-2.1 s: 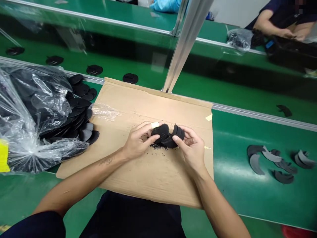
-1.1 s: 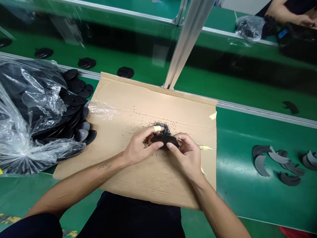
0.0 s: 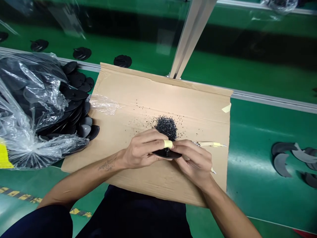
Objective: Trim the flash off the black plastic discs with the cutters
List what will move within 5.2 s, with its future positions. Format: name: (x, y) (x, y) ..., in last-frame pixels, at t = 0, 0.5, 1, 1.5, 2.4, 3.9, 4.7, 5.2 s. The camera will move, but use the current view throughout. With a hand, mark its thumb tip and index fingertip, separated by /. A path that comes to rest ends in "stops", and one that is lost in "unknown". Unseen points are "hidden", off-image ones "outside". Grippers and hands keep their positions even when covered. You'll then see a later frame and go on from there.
yellow-handled cutters: (208, 145) (208, 145) (208, 145) (194, 141) (188, 145) (201, 144) (192, 148) (189, 146)
black plastic disc: (164, 153) (166, 152) (155, 137) (163, 138) (162, 140) (170, 143) stops
curved black plastic piece: (175, 155) (176, 154) (168, 138) (172, 141) (170, 141) (182, 149) (181, 151) (180, 147)
left hand: (172, 152)/(174, 146) (171, 153)/(174, 146) (168, 138)/(168, 131) (171, 142)/(172, 134) (172, 145)/(174, 136) (167, 140)/(171, 139) (167, 142)/(168, 142) (170, 147)/(179, 139)
right hand: (173, 148)/(168, 148) (171, 150)/(168, 149) (190, 154)/(194, 135) (190, 144)/(187, 131) (182, 148)/(179, 137) (194, 141)/(191, 134) (189, 142)/(184, 136) (188, 140)/(184, 135)

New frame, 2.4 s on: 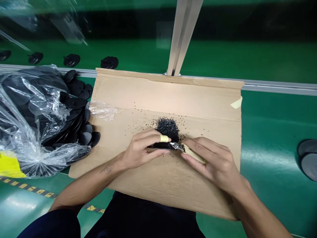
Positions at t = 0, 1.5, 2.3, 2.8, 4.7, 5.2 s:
yellow-handled cutters: (188, 151) (203, 150) (193, 153) (190, 150) (212, 142) (212, 134)
black plastic disc: (159, 145) (169, 149) (168, 152) (171, 150) hidden (120, 64)
curved black plastic piece: (168, 147) (182, 155) (181, 157) (180, 153) hidden (125, 64)
left hand: (170, 151)/(172, 141) (165, 146)/(169, 144) (165, 147)/(166, 148) (169, 153)/(178, 144) unknown
right hand: (183, 153)/(178, 142) (196, 145)/(191, 138) (191, 146)/(184, 140) (190, 144)/(185, 138) (213, 129)/(210, 124) outside

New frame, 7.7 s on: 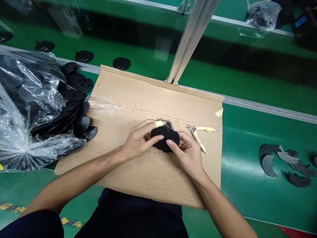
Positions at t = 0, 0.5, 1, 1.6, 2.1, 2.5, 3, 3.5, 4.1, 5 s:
yellow-handled cutters: (199, 134) (199, 134) (199, 134) (199, 134) (199, 134) (199, 134) (199, 134) (199, 134) (194, 133) (180, 145)
black plastic disc: (160, 136) (162, 140) (164, 141) (164, 142) (159, 141) (160, 147) (162, 147) (158, 146) (151, 136) (155, 140)
curved black plastic piece: (171, 141) (172, 141) (174, 140) (173, 140) (169, 141) (169, 147) (169, 146) (169, 144) (158, 133) (163, 138)
left hand: (163, 136)/(166, 123) (162, 138)/(172, 126) (163, 139)/(174, 127) (163, 140)/(174, 129) (166, 143)/(166, 136) (167, 150)/(171, 139) (165, 149)/(169, 142) (168, 152)/(173, 138) (163, 139)/(163, 133) (165, 145)/(164, 138)
right hand: (166, 139)/(167, 137) (165, 139)/(168, 143) (165, 140)/(168, 143) (165, 141)/(168, 144) (165, 143)/(164, 141) (166, 146)/(162, 147) (165, 146)/(164, 150) (163, 146)/(162, 146) (191, 135)/(188, 124) (173, 144)/(171, 134)

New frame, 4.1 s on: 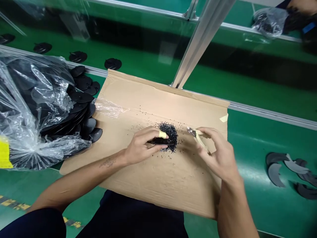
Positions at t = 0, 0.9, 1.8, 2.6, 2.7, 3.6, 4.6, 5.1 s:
yellow-handled cutters: (199, 139) (185, 151) (183, 159) (187, 150) (187, 150) (185, 147) (205, 139) (224, 133)
black plastic disc: (157, 141) (160, 145) (166, 147) stops
curved black plastic piece: (167, 141) (170, 148) (174, 147) (176, 151) (176, 152) (176, 152) (178, 150) (179, 150)
left hand: (169, 144)/(168, 138) (170, 151)/(169, 143) (166, 145)/(170, 143) (165, 145)/(173, 141) (165, 145)/(173, 141) (162, 146)/(169, 144) (163, 146)/(171, 142) (164, 147)/(172, 143)
right hand: (196, 142)/(193, 130) (178, 150)/(176, 139) (178, 153)/(175, 149) (183, 145)/(180, 138) (183, 144)/(182, 139) (183, 143)/(178, 138) (196, 138)/(195, 124) (217, 136)/(225, 124)

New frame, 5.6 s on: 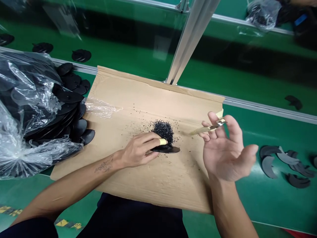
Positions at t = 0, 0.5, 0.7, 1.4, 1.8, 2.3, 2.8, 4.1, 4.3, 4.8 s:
yellow-handled cutters: (209, 127) (211, 137) (211, 132) (222, 148) (210, 132) (209, 141) (205, 142) (245, 160) (239, 162) (229, 150)
black plastic disc: (161, 149) (162, 148) (161, 149) (161, 150) (162, 148) (161, 148) (158, 147) (158, 147) (156, 148) (155, 151)
curved black plastic piece: (174, 150) (174, 148) (173, 150) (173, 150) (174, 149) (173, 147) (169, 145) (170, 145) (167, 146) (163, 150)
right hand: (251, 142)/(223, 116) (265, 142)/(217, 139) (271, 144)/(216, 136) (278, 146)/(215, 133) (227, 150)/(225, 141) (288, 151)/(224, 150) (288, 155)/(228, 155) (226, 138)/(226, 125) (227, 140)/(223, 130) (240, 137)/(217, 118)

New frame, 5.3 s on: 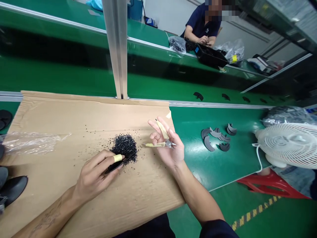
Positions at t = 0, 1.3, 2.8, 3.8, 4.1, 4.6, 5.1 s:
yellow-handled cutters: (162, 138) (158, 138) (151, 139) (144, 155) (143, 155) (144, 150) (144, 155)
black plastic disc: (112, 166) (113, 165) (112, 153) (119, 156) (118, 159) (116, 153) (116, 154)
curved black plastic piece: (121, 162) (124, 160) (125, 157) (131, 155) (130, 158) (130, 154) (129, 155)
left hand: (119, 162)/(124, 155) (119, 162)/(124, 155) (115, 151)/(115, 153) (121, 157)/(119, 157) (122, 157)/(122, 148) (125, 164)/(118, 135) (125, 165)/(118, 133)
right hand: (168, 126)/(158, 116) (144, 146)/(157, 114) (139, 140)/(146, 117) (124, 156)/(135, 159) (121, 160)/(137, 163) (123, 155)/(134, 159) (120, 161)/(130, 161)

